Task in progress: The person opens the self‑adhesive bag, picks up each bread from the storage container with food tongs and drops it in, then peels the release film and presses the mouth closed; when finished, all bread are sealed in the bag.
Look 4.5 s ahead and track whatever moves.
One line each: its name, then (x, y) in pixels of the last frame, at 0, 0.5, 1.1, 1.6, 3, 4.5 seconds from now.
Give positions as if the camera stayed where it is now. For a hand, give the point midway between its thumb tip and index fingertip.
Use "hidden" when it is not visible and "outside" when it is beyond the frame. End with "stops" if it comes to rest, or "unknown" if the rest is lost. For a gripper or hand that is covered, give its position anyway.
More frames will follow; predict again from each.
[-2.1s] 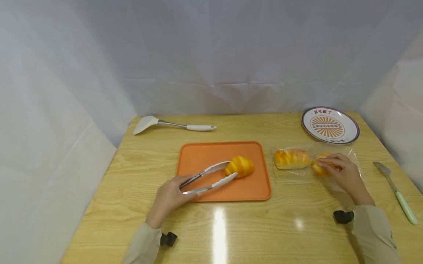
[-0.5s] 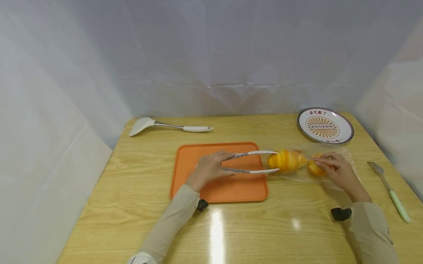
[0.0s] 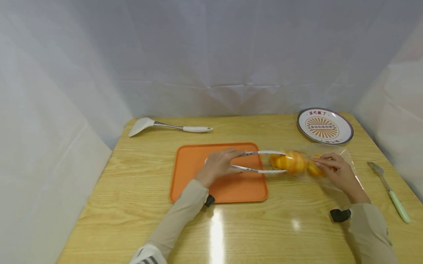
white-tipped metal food tongs: (252, 162) (253, 160) (255, 162) (255, 167) (239, 162) (119, 184)
striped croissant: (292, 163) (293, 162) (294, 167) (295, 173) stops
left hand: (239, 161) (239, 159) (241, 163) (240, 166) (225, 163) (114, 186)

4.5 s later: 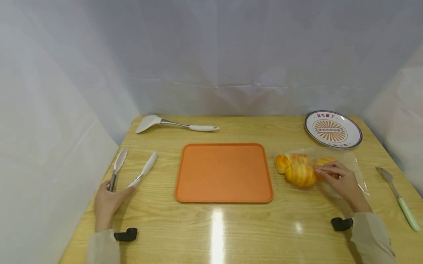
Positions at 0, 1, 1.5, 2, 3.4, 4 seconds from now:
striped croissant: (301, 175) (301, 175) (301, 175) (301, 175) (297, 155) hidden
long bread roll: (291, 161) (291, 161) (291, 161) (291, 161) (298, 170) hidden
small round bread: (325, 165) (325, 165) (325, 165) hidden (326, 145) hidden
clear self-adhesive plastic bag: (317, 170) (315, 172) (315, 172) (313, 173) (311, 152) hidden
left hand: (120, 182) (151, 165) (262, 183) (286, 191) (279, 146) unknown
right hand: (309, 170) (302, 148) (273, 147) (276, 152) (332, 145) unknown

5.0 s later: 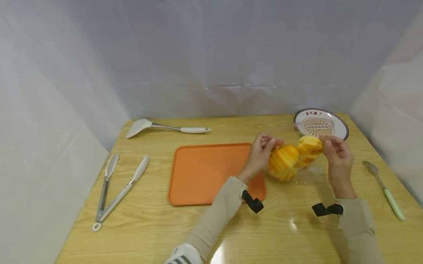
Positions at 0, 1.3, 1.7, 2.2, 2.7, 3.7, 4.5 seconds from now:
striped croissant: (284, 158) (286, 161) (288, 155) (286, 148) (286, 147) (288, 143) (291, 148)
long bread roll: (290, 172) (288, 175) (290, 174) (290, 168) (284, 161) (294, 157) (294, 162)
clear self-adhesive plastic bag: (300, 151) (302, 153) (300, 151) (301, 145) (299, 142) (301, 140) (303, 144)
left hand: (268, 139) (270, 146) (267, 138) (264, 134) (262, 133) (269, 128) (274, 132)
right hand: (317, 139) (322, 140) (319, 134) (325, 132) (320, 134) unknown

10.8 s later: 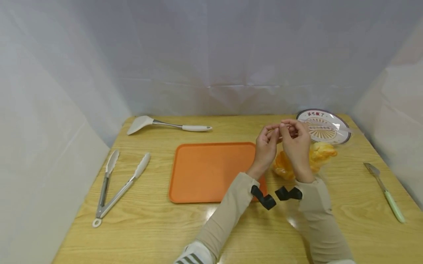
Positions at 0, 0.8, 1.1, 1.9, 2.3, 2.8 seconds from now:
clear self-adhesive plastic bag: (313, 149) (316, 149) (316, 149) (297, 153) stops
right hand: (274, 123) (278, 120) (275, 122) (283, 125) (293, 122) (277, 117)

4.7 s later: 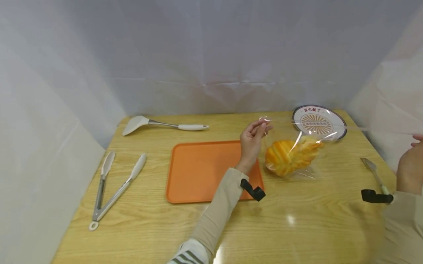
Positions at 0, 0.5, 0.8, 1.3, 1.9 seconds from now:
thin release film strip: (380, 131) (386, 152) (355, 189) hidden hidden
right hand: (410, 135) (395, 154) (349, 178) unknown

